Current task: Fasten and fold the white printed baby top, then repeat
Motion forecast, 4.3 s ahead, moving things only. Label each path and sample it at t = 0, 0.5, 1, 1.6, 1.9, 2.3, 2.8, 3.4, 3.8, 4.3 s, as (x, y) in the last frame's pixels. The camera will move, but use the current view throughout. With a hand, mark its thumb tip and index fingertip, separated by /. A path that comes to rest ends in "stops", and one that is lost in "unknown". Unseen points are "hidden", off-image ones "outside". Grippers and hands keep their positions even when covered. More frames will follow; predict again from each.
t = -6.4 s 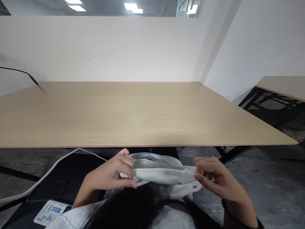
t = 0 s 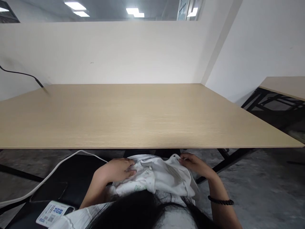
white printed baby top: (155, 178) (154, 179) (154, 174) (170, 133) (153, 129) (152, 130) (151, 131) stops
left hand: (137, 172)/(136, 168) (138, 164)/(132, 171) (135, 154)/(134, 158) (123, 84)/(93, 114) (133, 82)/(122, 89) (143, 110)/(140, 107) (147, 118)/(149, 116) (147, 118)/(147, 116) stops
right hand: (179, 160)/(182, 166) (176, 164)/(170, 161) (174, 159)/(176, 162) (225, 89)/(284, 116) (171, 83)/(188, 94) (158, 119)/(154, 114) (155, 119)/(154, 118) (150, 117)/(149, 116) stops

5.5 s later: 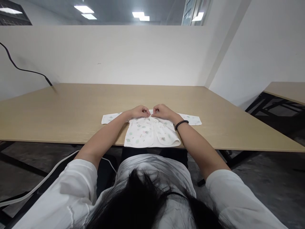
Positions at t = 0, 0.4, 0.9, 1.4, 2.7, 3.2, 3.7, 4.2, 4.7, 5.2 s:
left hand: (150, 118)/(150, 118) (150, 116)/(149, 115) (153, 120)/(150, 120) (153, 121)/(152, 121) (152, 121)/(148, 121) (151, 122)/(150, 119) (154, 130)/(151, 127) (154, 129)/(151, 127) (154, 129)/(150, 127) (151, 128)/(150, 126)
right hand: (152, 116)/(155, 116) (149, 122)/(159, 118) (154, 120)/(156, 120) (156, 121)/(156, 120) (153, 121)/(154, 121) (153, 122)/(159, 119) (158, 131)/(162, 126) (158, 128)/(158, 127) (158, 128)/(157, 127) (154, 128)/(155, 126)

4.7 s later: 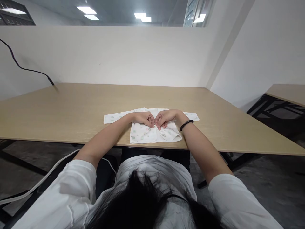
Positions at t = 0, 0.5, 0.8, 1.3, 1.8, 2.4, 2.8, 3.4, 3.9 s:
left hand: (154, 130)/(151, 128) (152, 128)/(150, 127) (152, 128)/(151, 127) (153, 129)/(153, 125) (154, 129)/(155, 126) (156, 117)/(156, 118) (155, 118)/(155, 112) (147, 109)/(146, 105) (149, 112)/(149, 107)
right hand: (158, 129)/(158, 128) (155, 129)/(156, 127) (155, 129)/(156, 128) (158, 133)/(162, 131) (159, 141)/(165, 137) (153, 128)/(157, 132) (156, 129)/(161, 129) (160, 110)/(159, 107) (158, 109)/(160, 109)

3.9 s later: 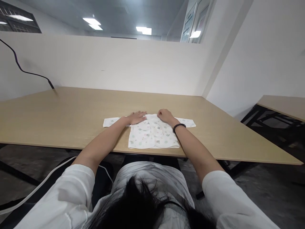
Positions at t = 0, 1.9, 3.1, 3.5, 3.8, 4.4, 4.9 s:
white printed baby top: (152, 131) (150, 126) (150, 121) (152, 126) stops
left hand: (147, 118)/(147, 113) (124, 115)/(126, 116) (124, 124)/(124, 122) (120, 126)/(118, 125) (119, 123)/(121, 122) (127, 112)/(135, 103) (135, 112)/(146, 108)
right hand: (156, 115)/(158, 115) (180, 118)/(174, 117) (177, 127)/(178, 124) (186, 130)/(188, 126) (187, 121)/(185, 118) (164, 121)/(157, 119) (157, 122)/(157, 122)

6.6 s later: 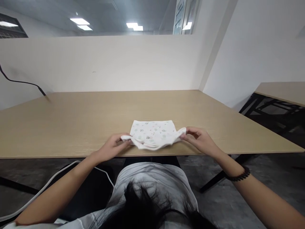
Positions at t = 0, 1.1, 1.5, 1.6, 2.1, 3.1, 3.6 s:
white printed baby top: (153, 135) (155, 126) (153, 126) (153, 126) (157, 128) (155, 127) (153, 128)
left hand: (132, 141)/(135, 141) (152, 131)/(154, 118) (163, 147)/(166, 132) (162, 148)/(166, 133) (156, 135)/(158, 122) (149, 128)/(145, 120) (152, 127)/(150, 120)
right hand: (180, 136)/(178, 136) (172, 120)/(174, 116) (174, 133)/(174, 126) (175, 135)/(175, 130) (166, 136)/(169, 128) (159, 124)/(169, 116) (149, 123)/(154, 118)

